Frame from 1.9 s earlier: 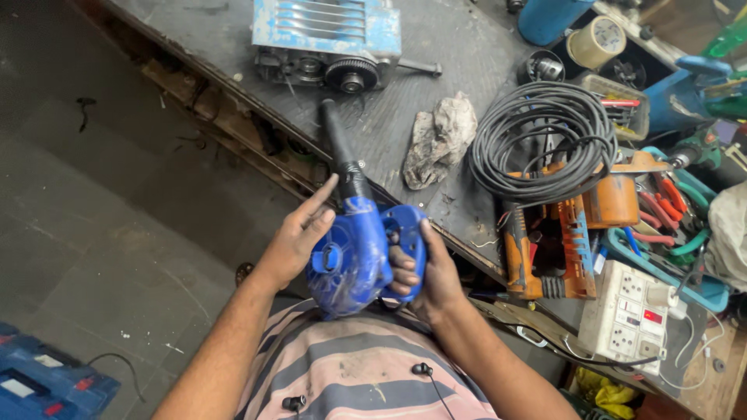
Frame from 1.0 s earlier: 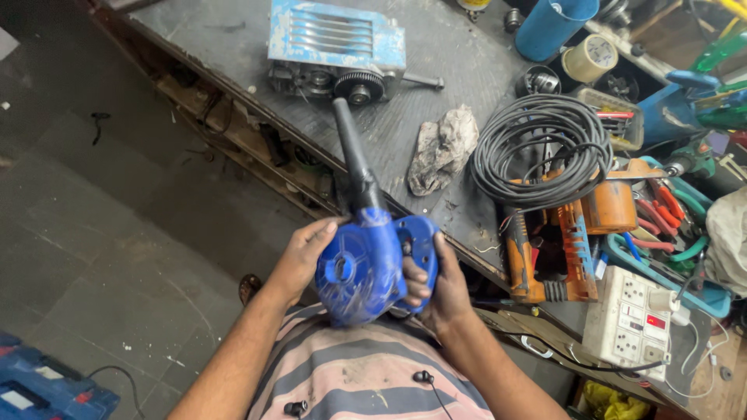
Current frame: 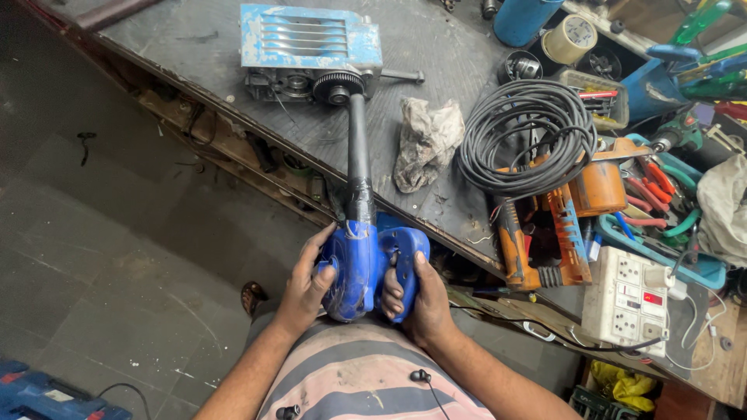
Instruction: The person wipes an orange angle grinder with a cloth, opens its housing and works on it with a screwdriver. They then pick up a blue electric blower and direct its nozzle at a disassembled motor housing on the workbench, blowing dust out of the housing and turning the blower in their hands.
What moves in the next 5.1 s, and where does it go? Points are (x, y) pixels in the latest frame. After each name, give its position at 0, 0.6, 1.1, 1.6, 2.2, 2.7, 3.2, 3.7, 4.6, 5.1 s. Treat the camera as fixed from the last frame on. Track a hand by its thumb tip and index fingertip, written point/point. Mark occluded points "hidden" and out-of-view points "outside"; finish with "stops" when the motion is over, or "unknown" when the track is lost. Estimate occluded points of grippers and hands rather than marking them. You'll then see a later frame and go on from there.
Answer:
blue electric blower with black nozzle: (360, 252) (365, 251) (365, 251) (353, 253) (357, 256) (358, 256) (359, 253) (358, 250) (350, 253) (316, 252)
left hand: (333, 265)/(334, 222) (356, 277)/(346, 223) (359, 276)/(346, 224) (345, 282)/(331, 230) (346, 287)/(334, 234) (348, 290)/(334, 232) (350, 288)/(336, 232) (350, 283)/(337, 227) (333, 252)/(333, 227) (295, 223)/(318, 222)
right hand: (422, 253)/(392, 264) (426, 252)/(396, 265) (422, 249)/(395, 264) (411, 248)/(386, 264) (415, 255)/(389, 268) (415, 254)/(389, 266) (415, 248)/(381, 253) (414, 246)/(384, 256) (405, 244)/(376, 256) (371, 249)/(344, 259)

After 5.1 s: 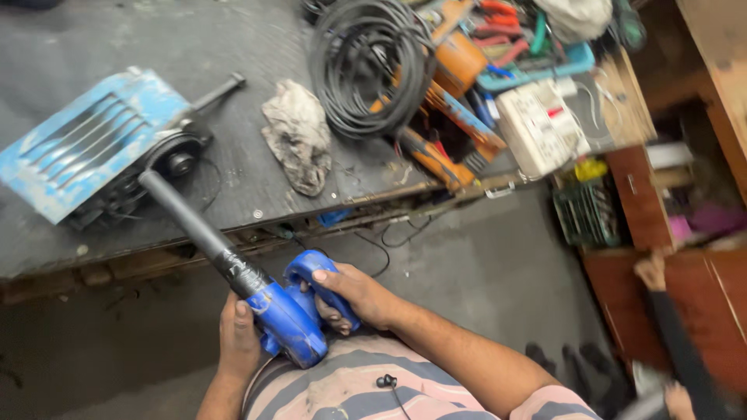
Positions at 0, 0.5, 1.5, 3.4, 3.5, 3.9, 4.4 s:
blue electric blower with black nozzle: (280, 308) (263, 346) (242, 367) hidden hidden hidden (242, 355)
left hand: (241, 302)/(262, 275) (225, 331)/(250, 302) (210, 345)/(239, 318) unknown
right hand: (319, 271)/(306, 293) (312, 317)/(293, 332) (289, 339)/(264, 356) unknown

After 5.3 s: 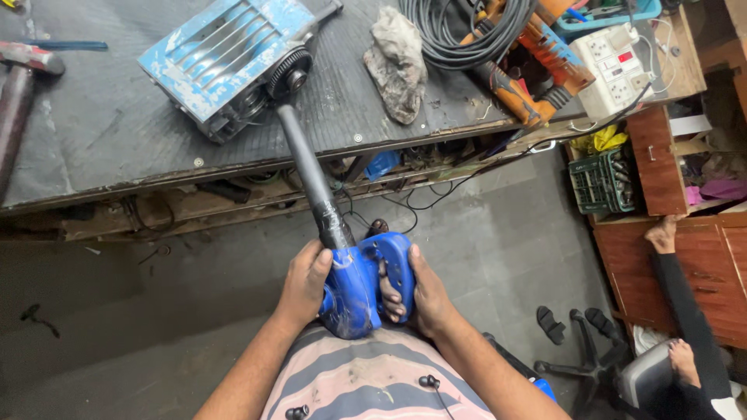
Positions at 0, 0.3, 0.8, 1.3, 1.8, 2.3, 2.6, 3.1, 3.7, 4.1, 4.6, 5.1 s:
blue electric blower with black nozzle: (350, 272) (352, 273) (357, 268) (361, 263) (380, 240) (410, 205) (428, 191) (428, 192) (394, 220) (372, 244) (359, 265) (383, 239)
left hand: (328, 251)/(337, 252) (327, 255)/(338, 249) (333, 247)/(341, 245) (338, 245)/(346, 242) (351, 222)/(363, 216) (387, 183)/(392, 185) (405, 173)/(406, 177) (403, 180)/(405, 184) (366, 209)/(370, 206) (341, 233)/(352, 226) (327, 250)/(341, 242) (354, 223)/(364, 219)
right hand: (417, 244)/(382, 272) (418, 245)/(382, 273) (423, 239)/(388, 268) (428, 238)/(392, 265) (448, 205)/(411, 238) (470, 165)/(438, 203) (480, 148)/(453, 186) (468, 142)/(451, 183) (438, 168)/(420, 210) (424, 195)/(400, 236) (415, 220)/(390, 258) (441, 196)/(412, 234)

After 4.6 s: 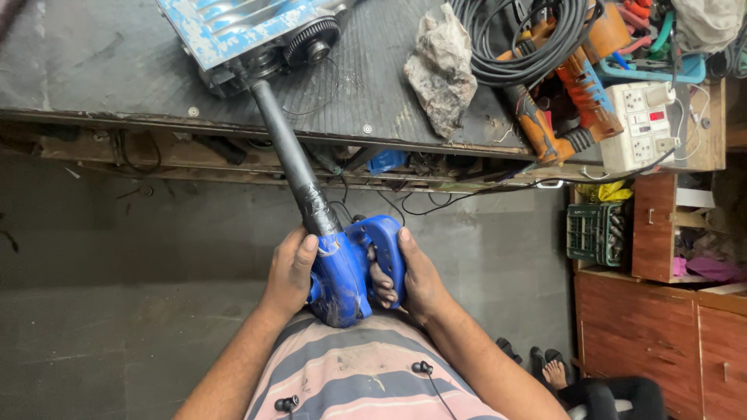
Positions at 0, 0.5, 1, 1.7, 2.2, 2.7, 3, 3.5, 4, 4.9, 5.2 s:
blue electric blower with black nozzle: (340, 259) (370, 239) (430, 207) (439, 200) (401, 219) (344, 247) (329, 251) (362, 235) (422, 212) (412, 219) (380, 236)
left hand: (311, 236)/(327, 230) (345, 215)/(357, 213) (412, 184)/(412, 184) (417, 180)/(415, 183) (377, 199)/(381, 202) (316, 226)/(328, 226) (299, 228)/(317, 225) (337, 211)/(349, 208) (404, 190)/(404, 187) (390, 198)/(392, 200) (357, 214)/(364, 214)
right hand: (408, 227)/(373, 259) (440, 209)/(401, 240) (494, 174)/(456, 207) (496, 160)/(463, 196) (461, 183)/(429, 217) (409, 213)/(375, 246) (398, 219)/(362, 250) (433, 205)/(394, 236) (486, 177)/(448, 211) (475, 182)/(441, 216) (446, 201)/(411, 234)

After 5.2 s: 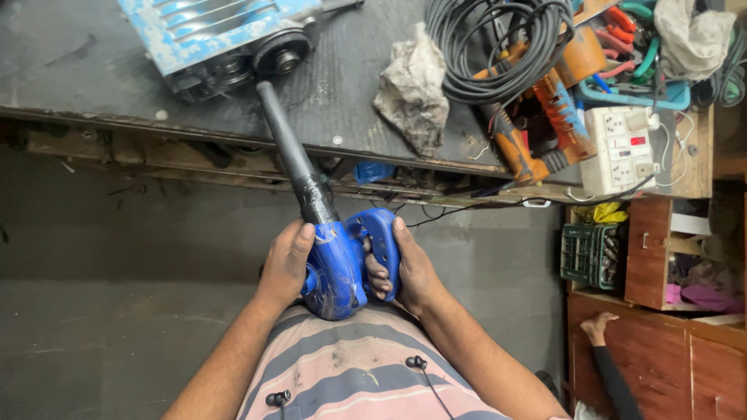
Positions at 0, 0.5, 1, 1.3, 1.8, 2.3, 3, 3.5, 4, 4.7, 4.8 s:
blue electric blower with black nozzle: (335, 249) (289, 273) (297, 270) (312, 260) (351, 236) (387, 209) (351, 230) (302, 255) (308, 253) (368, 226) (379, 223)
left hand: (309, 226)/(323, 226) (260, 250)/(282, 248) (271, 245)/(292, 245) (289, 234)/(305, 237) (330, 210)/(339, 217) (365, 187)/(366, 194) (325, 210)/(336, 207) (270, 235)/(292, 229) (279, 230)/(301, 228) (348, 204)/(353, 200) (359, 199)/(362, 198)
right hand: (403, 218)/(368, 248) (362, 246)/(325, 273) (369, 248)/(331, 273) (383, 238)/(344, 263) (417, 213)/(380, 240) (452, 178)/(416, 210) (420, 197)/(383, 229) (373, 223)/(338, 254) (378, 225)/(343, 254) (435, 197)/(397, 229) (444, 193)/(406, 224)

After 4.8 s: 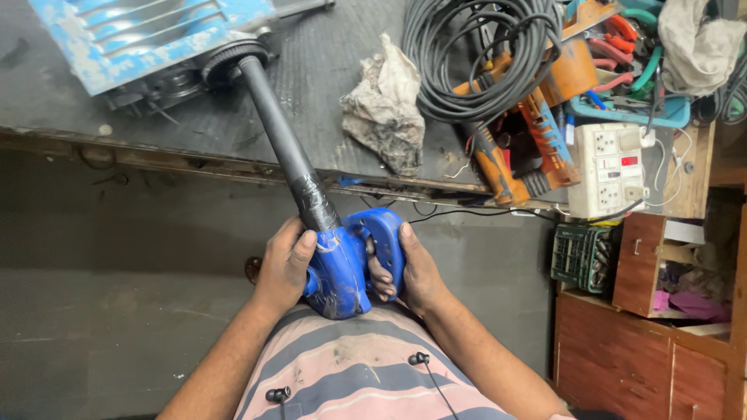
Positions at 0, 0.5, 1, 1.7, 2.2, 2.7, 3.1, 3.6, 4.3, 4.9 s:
blue electric blower with black nozzle: (337, 253) (358, 235) (334, 249) (271, 280) (250, 290) (254, 289) (241, 288) (235, 297) (203, 301) (173, 321)
left hand: (312, 233)/(322, 224) (333, 217)/(344, 214) (305, 231)/(324, 225) (239, 259)/(267, 251) (218, 267)/(248, 260) (224, 265)/(250, 262) (210, 260)/(243, 261) (203, 271)/(239, 266) (171, 261)/(217, 261) (150, 281)/(206, 280)
right hand: (409, 222)/(370, 252) (425, 197)/(391, 231) (399, 207)/(368, 244) (345, 250)/(310, 280) (329, 269)/(290, 293) (332, 268)/(293, 292) (318, 271)/(283, 292) (314, 279)/(277, 298) (278, 295)/(247, 306) (219, 342)/(211, 321)

